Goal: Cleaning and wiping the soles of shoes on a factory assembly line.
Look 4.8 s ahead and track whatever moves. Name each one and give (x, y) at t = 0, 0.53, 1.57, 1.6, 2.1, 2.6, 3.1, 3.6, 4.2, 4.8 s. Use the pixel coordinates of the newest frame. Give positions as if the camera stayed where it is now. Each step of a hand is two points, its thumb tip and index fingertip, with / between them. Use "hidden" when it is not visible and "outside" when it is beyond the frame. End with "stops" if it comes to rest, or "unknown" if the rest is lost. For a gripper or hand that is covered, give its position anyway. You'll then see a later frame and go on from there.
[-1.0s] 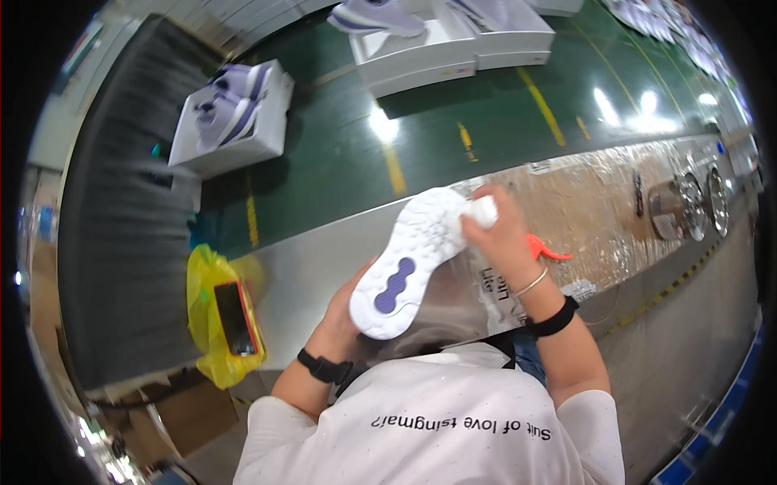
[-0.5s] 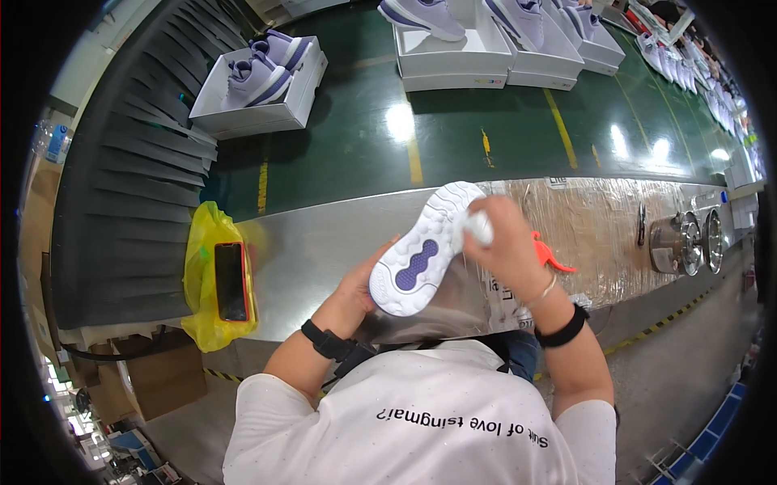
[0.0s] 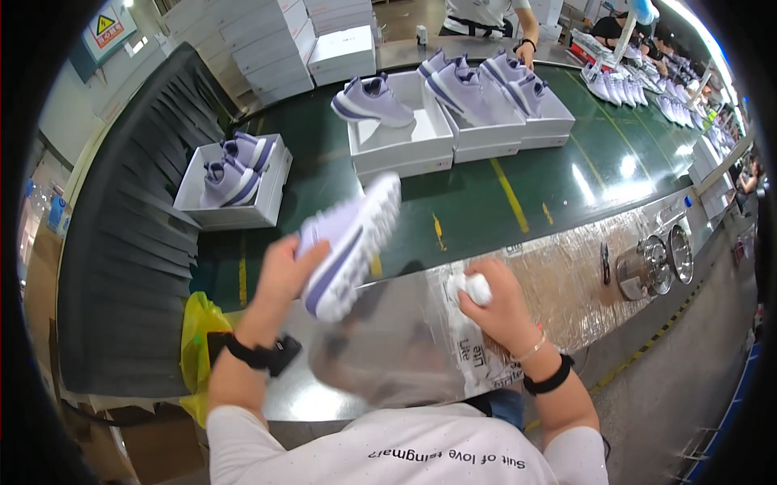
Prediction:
white wiping cloth: (474, 289) (506, 310) (538, 302) (542, 297) (463, 359) (511, 284) (521, 327) (512, 337) (462, 402) (510, 338)
lavender sneaker with white sole: (350, 246) (395, 147) (331, 162) stops
lavender sneaker with white sole: (371, 104) (371, 104) (421, 277) (424, 302) (438, 354) (437, 351) (443, 334) (452, 332) (457, 330) (326, 123)
left hand: (327, 246)/(325, 252) (389, 158)/(371, 152) (351, 253)/(351, 260) (362, 288)/(363, 293) (403, 338)/(408, 347) (403, 337)/(407, 346) (413, 326)/(434, 331) (426, 324)/(440, 330) (425, 322)/(439, 330) (299, 139)/(285, 132)
right hand: (466, 295)/(472, 275) (499, 315)/(510, 298) (534, 305)/(540, 291) (542, 296)/(547, 282) (453, 365)/(462, 342) (502, 292)/(509, 278) (502, 337)/(512, 323) (500, 343)/(512, 325) (456, 395)/(463, 380) (505, 341)/(517, 328)

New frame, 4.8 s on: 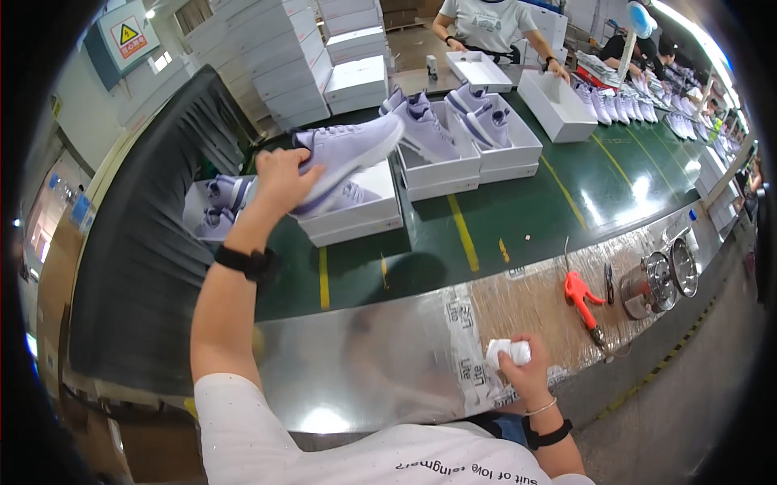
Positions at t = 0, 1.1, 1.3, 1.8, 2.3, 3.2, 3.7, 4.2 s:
white wiping cloth: (507, 353) (515, 326) (505, 326) (537, 335) (460, 384) (495, 397) (475, 415) (526, 322)
lavender sneaker with white sole: (340, 154) (299, 179) stops
pair of lavender sneakers: (422, 126) (410, 139) (390, 124) (414, 253) (417, 354) (423, 346) (440, 342) (449, 350)
left hand: (317, 167)/(305, 160) (383, 146)/(389, 119) (382, 147)/(369, 124) (375, 229)/(402, 228) (390, 337)/(415, 332) (392, 336)/(418, 331) (410, 335)/(432, 332) (419, 343)/(439, 345)
right hand: (503, 356)/(514, 343) (507, 331)/(520, 318) (498, 328)/(508, 320) (534, 333)/(547, 324) (455, 387)/(458, 367) (488, 402)/(500, 384) (464, 417)/(466, 403) (509, 338)/(518, 320)

